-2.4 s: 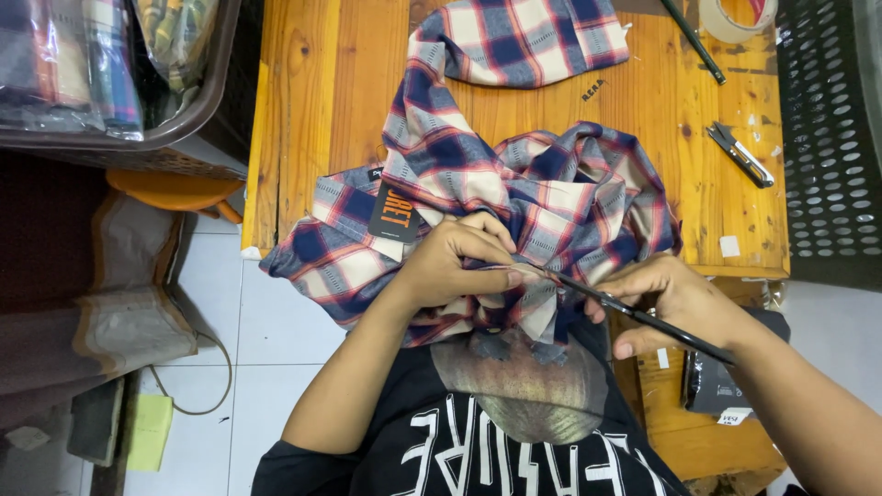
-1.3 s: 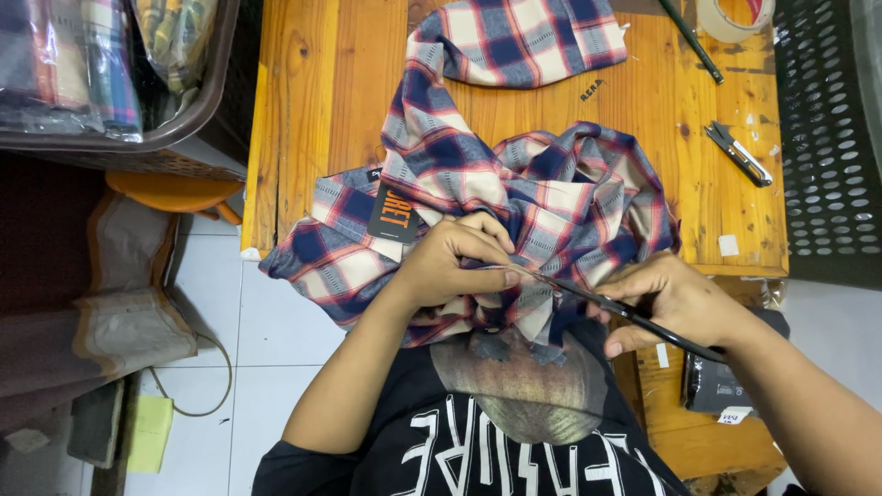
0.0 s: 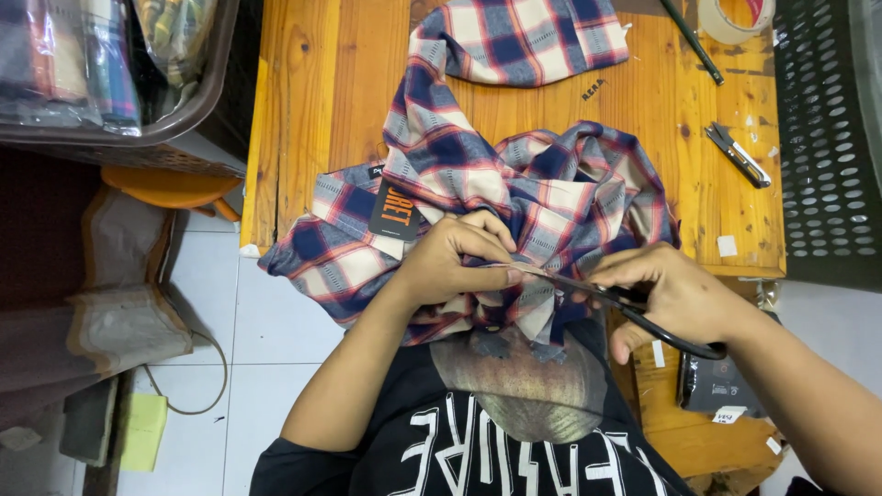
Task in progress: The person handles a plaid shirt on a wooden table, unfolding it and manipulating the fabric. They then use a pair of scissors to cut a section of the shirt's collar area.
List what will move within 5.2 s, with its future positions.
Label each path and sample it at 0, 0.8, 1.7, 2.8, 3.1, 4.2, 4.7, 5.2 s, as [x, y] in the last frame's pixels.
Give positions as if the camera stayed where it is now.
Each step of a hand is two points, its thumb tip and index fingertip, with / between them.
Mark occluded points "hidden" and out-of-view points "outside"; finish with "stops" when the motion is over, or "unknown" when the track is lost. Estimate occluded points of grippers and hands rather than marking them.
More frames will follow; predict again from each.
large black scissors: [606, 296] [604, 295] [601, 294] [598, 291] [603, 294] [667, 283] [646, 285] [605, 284]
right hand: [609, 365]/[578, 308] [601, 355]/[583, 316] [598, 358]/[574, 305] [605, 276]/[598, 267] [591, 271]/[605, 265] [615, 337]/[638, 258] [645, 355]/[597, 274] [604, 357]/[568, 274]

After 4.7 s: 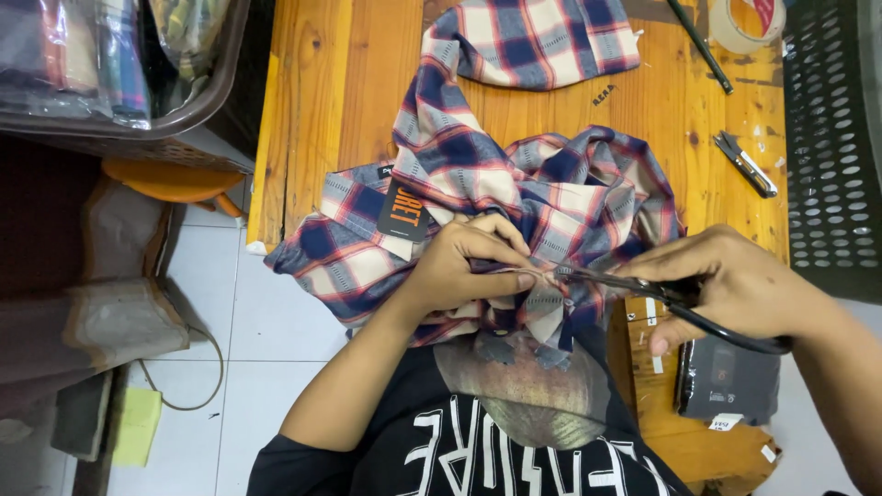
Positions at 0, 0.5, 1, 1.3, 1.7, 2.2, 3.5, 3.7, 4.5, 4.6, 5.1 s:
navy, cream and red plaid shirt: [496, 201] [492, 201] [492, 202] [491, 203] [490, 204] [490, 204] [500, 204] [500, 201] [517, 208] [524, 209] [529, 209]
large black scissors: [659, 291] [617, 289] [608, 283] [608, 282] [608, 283] [614, 279] [756, 282] [832, 388] [670, 304] [696, 299] [681, 315]
left hand: [531, 281]/[537, 268] [530, 275]/[534, 262] [530, 279]/[532, 265] [530, 280]/[531, 267] [529, 282]/[531, 269] [526, 281]/[531, 269] [508, 243]/[514, 256] [507, 234]/[519, 250] [568, 302]/[560, 297] [559, 303]/[555, 309] [587, 332]/[588, 306]
right hand: [657, 361]/[609, 279] [615, 362]/[580, 278] [595, 340]/[571, 282] [596, 337]/[572, 284] [602, 335]/[575, 280] [619, 359]/[580, 281] [700, 290]/[729, 301] [837, 335]/[841, 343] [590, 311]/[645, 304] [607, 302]/[669, 297] [596, 326]/[659, 315]

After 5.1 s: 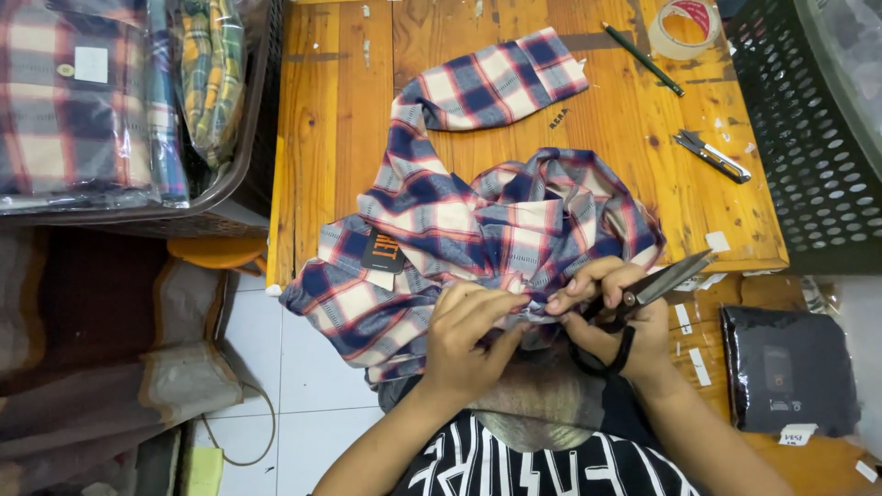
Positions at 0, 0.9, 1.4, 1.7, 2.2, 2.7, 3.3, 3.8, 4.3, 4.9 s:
large black scissors: [628, 300] [618, 289] [617, 303] [598, 283] [600, 268] [638, 327] [578, 331] [567, 330] [561, 329] [559, 330]
right hand: [558, 322]/[608, 304] [548, 317]/[596, 298] [549, 319]/[594, 312] [540, 314]/[580, 296] [542, 306]/[580, 278] [593, 379]/[579, 284] [551, 376]/[555, 317] [540, 360]/[548, 317] [532, 351]/[550, 312] [532, 339]/[544, 316]

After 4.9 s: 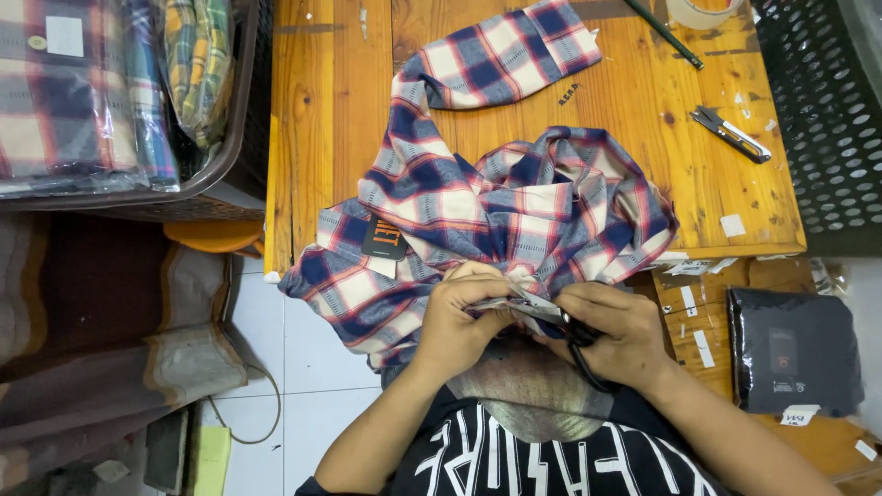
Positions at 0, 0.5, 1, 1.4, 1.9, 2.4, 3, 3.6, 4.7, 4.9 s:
large black scissors: [566, 321] [571, 319] [586, 311] [585, 306] [579, 301] [579, 301] [613, 281] [608, 262] [591, 307] [601, 299]
left hand: [523, 309]/[518, 298] [529, 314]/[527, 305] [526, 319]/[529, 300] [523, 318]/[526, 299] [527, 320]/[527, 296] [526, 315]/[527, 295] [530, 310]/[532, 290] [510, 312]/[516, 310] [537, 296]/[540, 298] [534, 283]/[537, 284]
right hand: [537, 330]/[550, 307] [539, 344]/[553, 306] [565, 374]/[559, 304] [568, 362]/[567, 292] [558, 320]/[566, 288] [565, 330]/[574, 290] [605, 363]/[595, 289] [551, 311]/[585, 281] [534, 342]/[566, 314] [544, 332]/[580, 306]

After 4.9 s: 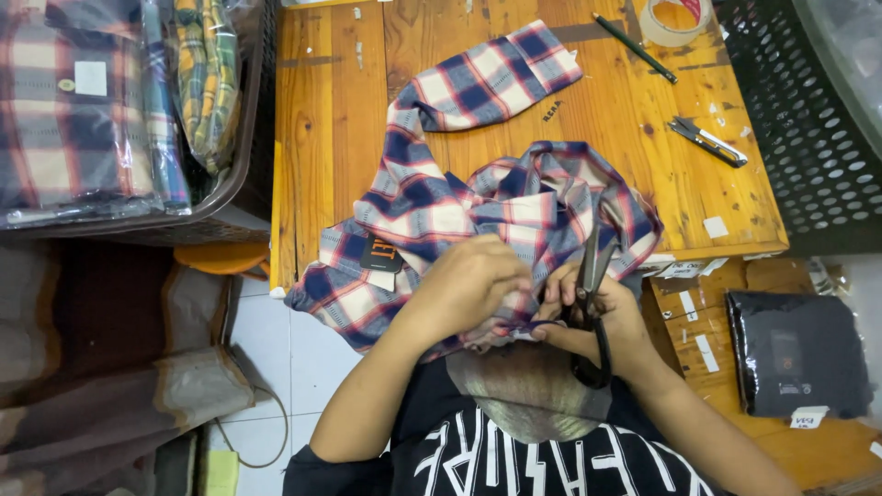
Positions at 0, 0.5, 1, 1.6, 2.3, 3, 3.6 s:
navy, cream and red plaid shirt: [470, 226] [477, 223] [464, 220] [445, 228] [438, 235] [446, 246] [448, 250]
large black scissors: [586, 296] [597, 243] [544, 224] [539, 219] [513, 273] [517, 238] [512, 247]
left hand: [522, 284]/[525, 284] [349, 387]/[380, 315] [488, 285]/[487, 269] [378, 294]/[394, 281] [445, 331]/[434, 303] [432, 300]/[424, 300] [458, 302]/[450, 296]
right hand: [535, 331]/[567, 304] [542, 278]/[579, 255] [515, 266]/[527, 237] [488, 254]/[518, 232] [464, 310]/[496, 283] [468, 270]/[505, 243] [464, 302]/[495, 254]

